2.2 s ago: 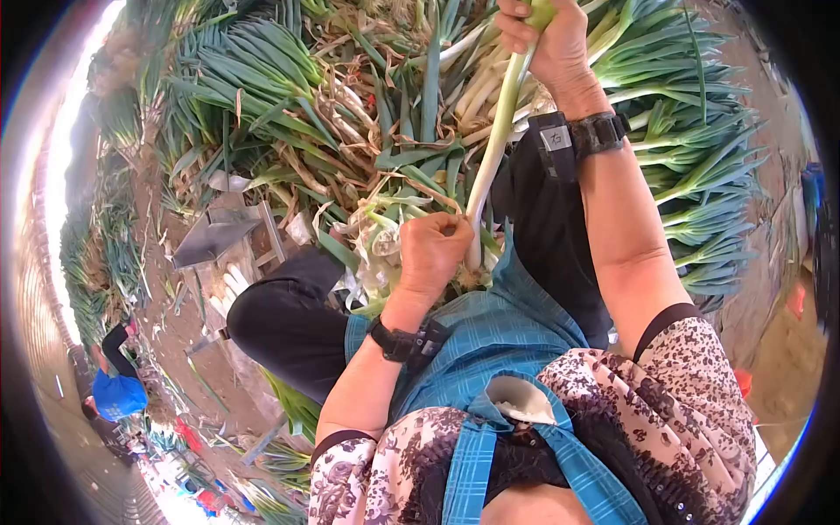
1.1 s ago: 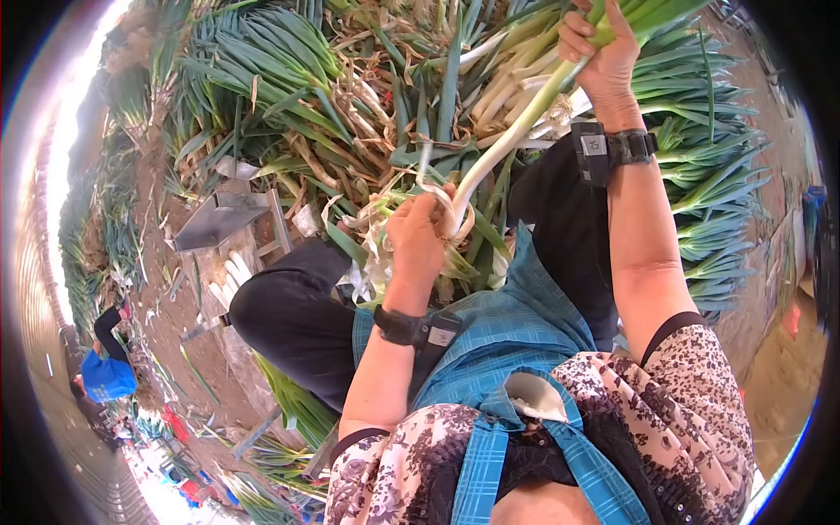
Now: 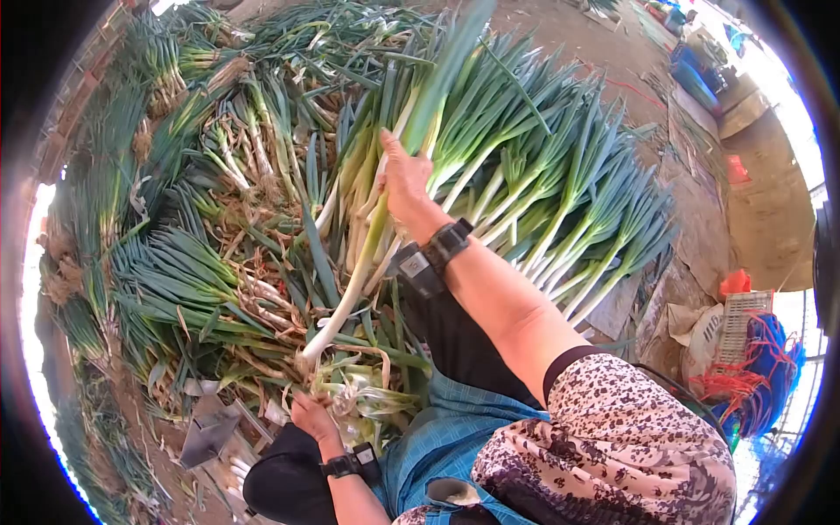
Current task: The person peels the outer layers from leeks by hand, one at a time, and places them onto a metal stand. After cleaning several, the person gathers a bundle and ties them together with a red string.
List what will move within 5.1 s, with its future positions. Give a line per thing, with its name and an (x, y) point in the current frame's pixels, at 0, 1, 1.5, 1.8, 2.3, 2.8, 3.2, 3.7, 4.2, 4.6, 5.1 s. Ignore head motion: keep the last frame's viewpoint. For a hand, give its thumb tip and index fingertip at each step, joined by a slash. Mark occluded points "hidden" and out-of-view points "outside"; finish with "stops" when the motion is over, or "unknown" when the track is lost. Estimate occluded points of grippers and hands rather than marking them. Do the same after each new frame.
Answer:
leek with white stalk and green leaves: hidden hidden (225, 283) (249, 302) (307, 337) (291, 340) (306, 293) (280, 277) (283, 278) (275, 281) (287, 280)
left hand: (300, 388)/(311, 387) (350, 400)/(338, 386) (309, 398)/(294, 381) (271, 353)/(261, 345) (300, 326)/(308, 319) (272, 335)/(284, 329) (304, 330)/(315, 329) (281, 310)/(241, 284) (294, 339)/(300, 322) (273, 296)/(288, 290) (306, 318)/(289, 302)
right hand: (385, 131)/(403, 151) (331, 176)/(336, 177) (270, 310)/(277, 308) (313, 336)/(322, 339) (340, 388)/(371, 389) (385, 374)/(394, 371) (284, 271)/(293, 278) (260, 255)/(259, 253) (260, 261)/(264, 262) (254, 261)/(252, 255) (265, 263)/(265, 255)

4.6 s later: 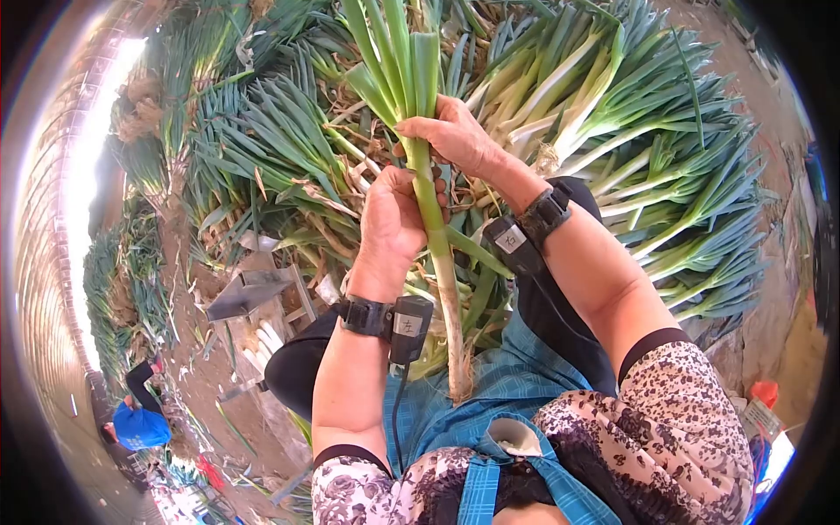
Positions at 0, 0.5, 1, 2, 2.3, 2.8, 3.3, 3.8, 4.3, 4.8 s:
leek with white stalk and green leaves: (419, 155) (431, 160) (441, 155) (423, 180) (423, 184) (418, 196) (402, 206) (406, 189) (410, 164) (398, 189)
left hand: (411, 170)/(430, 170) (439, 208)/(423, 184) (424, 276)/(418, 267) (425, 210)/(430, 219) (425, 216)/(428, 219) (421, 226)/(430, 220) (465, 294)/(466, 296) (425, 238)/(413, 232) (422, 242)/(413, 239) (427, 258)/(416, 258)
right hand: (401, 125)/(398, 118) (411, 132)/(412, 125) (422, 113)/(419, 109) (398, 141)/(390, 140) (401, 148)/(392, 150) (400, 168)/(390, 173) (371, 176)/(365, 183) (387, 171)/(384, 153) (394, 159)/(397, 129) (374, 194)/(405, 166)

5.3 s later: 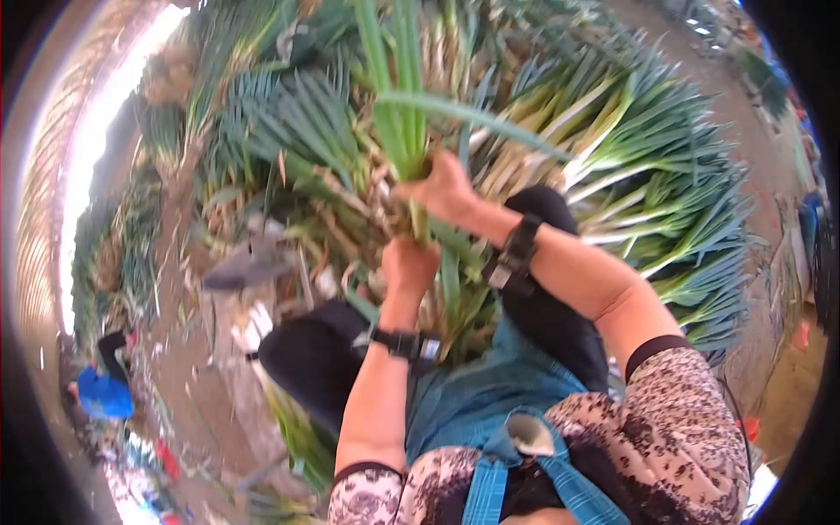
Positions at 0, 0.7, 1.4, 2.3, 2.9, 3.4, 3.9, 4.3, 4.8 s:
leek with white stalk and green leaves: (416, 194) (453, 165) (452, 189) (493, 158) (440, 164) (448, 163) (501, 151) (525, 158) (539, 156)
left hand: (428, 243)/(418, 247) (368, 279)/(375, 277) (463, 239)/(461, 239) (446, 327)/(437, 321) (442, 222)/(430, 213) (427, 228)/(422, 228) (443, 324)/(442, 321) (462, 317)/(458, 316) (435, 339)/(429, 347)
right hand: (392, 187)/(410, 163) (441, 135)/(440, 131) (434, 140)/(431, 145) (492, 105)/(483, 106) (438, 134)/(454, 125) (445, 129)/(459, 120) (503, 96)/(510, 94) (520, 94)/(519, 99) (553, 95)/(548, 104)

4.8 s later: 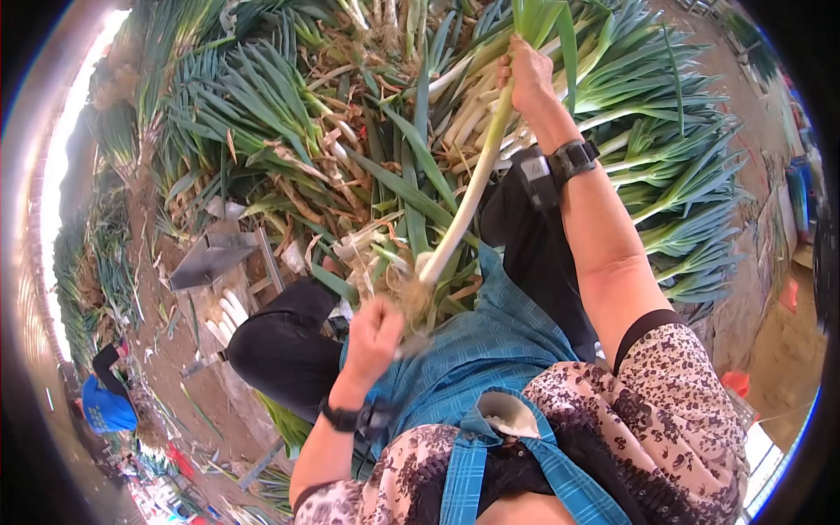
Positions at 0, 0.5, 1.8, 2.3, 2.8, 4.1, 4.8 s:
leek with white stalk and green leaves: (507, 102) (494, 98) (525, 76) hidden hidden hidden hidden
leek with white stalk and green leaves: hidden hidden hidden (307, 140) (316, 154) (401, 131) (387, 127)
left hand: (400, 320)/(395, 329) (424, 249)/(430, 242) (387, 263)/(381, 238) (338, 259)/(330, 226) (310, 178)/(291, 169) (381, 181)/(397, 189) (377, 140)/(398, 134)
right hand: (518, 35)/(512, 45) (507, 30)/(504, 42) (502, 15)/(502, 19) (330, 193)/(345, 187) (356, 219)/(369, 226) (391, 90)/(383, 110) (381, 92)/(370, 101)

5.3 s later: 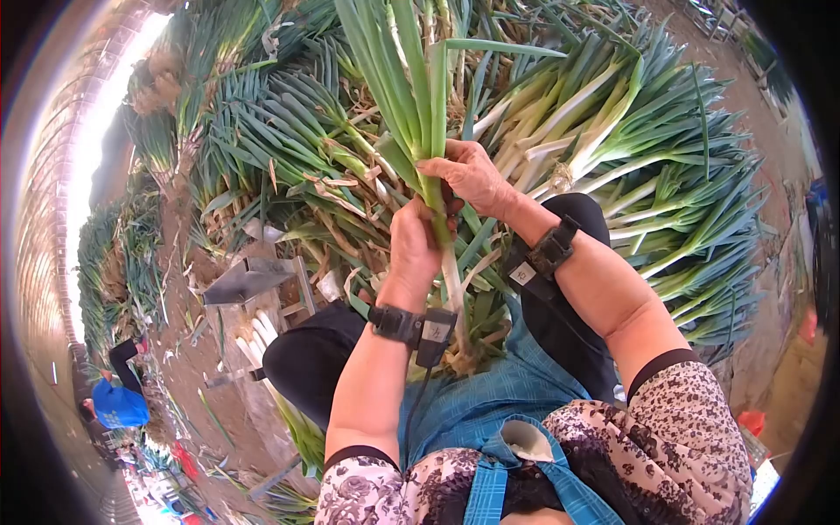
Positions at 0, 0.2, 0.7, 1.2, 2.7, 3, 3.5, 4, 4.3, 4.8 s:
leek with white stalk and green leaves: (430, 186) (425, 200) (413, 193) (430, 183) (443, 193) (428, 204) (422, 205) (403, 197) (401, 195) (409, 198)
left hand: (429, 202)/(445, 191) (424, 216)/(441, 207) (417, 218)/(430, 213) (446, 231)/(442, 222) (433, 219)/(445, 219) (430, 234)/(445, 232) (422, 238)/(435, 231) (407, 225)/(410, 211) (394, 222)/(390, 211) (405, 214)/(404, 218)
right hand: (423, 162)/(417, 161) (416, 178)/(412, 176) (408, 185)/(399, 173) (428, 175)/(427, 170) (436, 148)/(412, 165) (427, 178)/(404, 184) (424, 185)/(396, 185) (392, 186)/(388, 186) (383, 173)/(391, 175) (392, 179)/(403, 182)

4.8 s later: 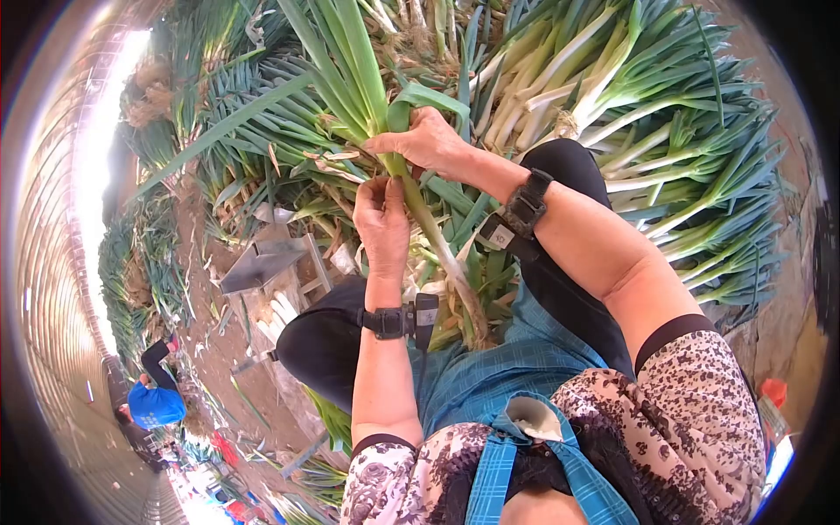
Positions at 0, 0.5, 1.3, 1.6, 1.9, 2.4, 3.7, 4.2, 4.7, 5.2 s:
leek with white stalk and green leaves: (394, 161) (408, 147) (438, 145) (447, 151) (455, 145) (482, 126) (469, 144) (489, 129) (464, 116) (470, 129)
left hand: (392, 178)/(392, 183) (419, 218)/(416, 221) (444, 192)/(440, 195) (445, 189)/(444, 191) (427, 202)/(433, 202) (453, 263)/(446, 254) (445, 220)/(454, 220) (461, 309)/(451, 309) (453, 239)/(445, 238) (415, 255)/(420, 262)
right hand: (371, 145)/(386, 146) (386, 122)/(398, 125) (416, 86)/(408, 103) (418, 84)/(414, 99) (437, 73)/(427, 89) (469, 46)/(446, 80) (424, 85)/(432, 106) (446, 60)/(456, 79) (453, 58)/(467, 55) (466, 52)/(482, 40)

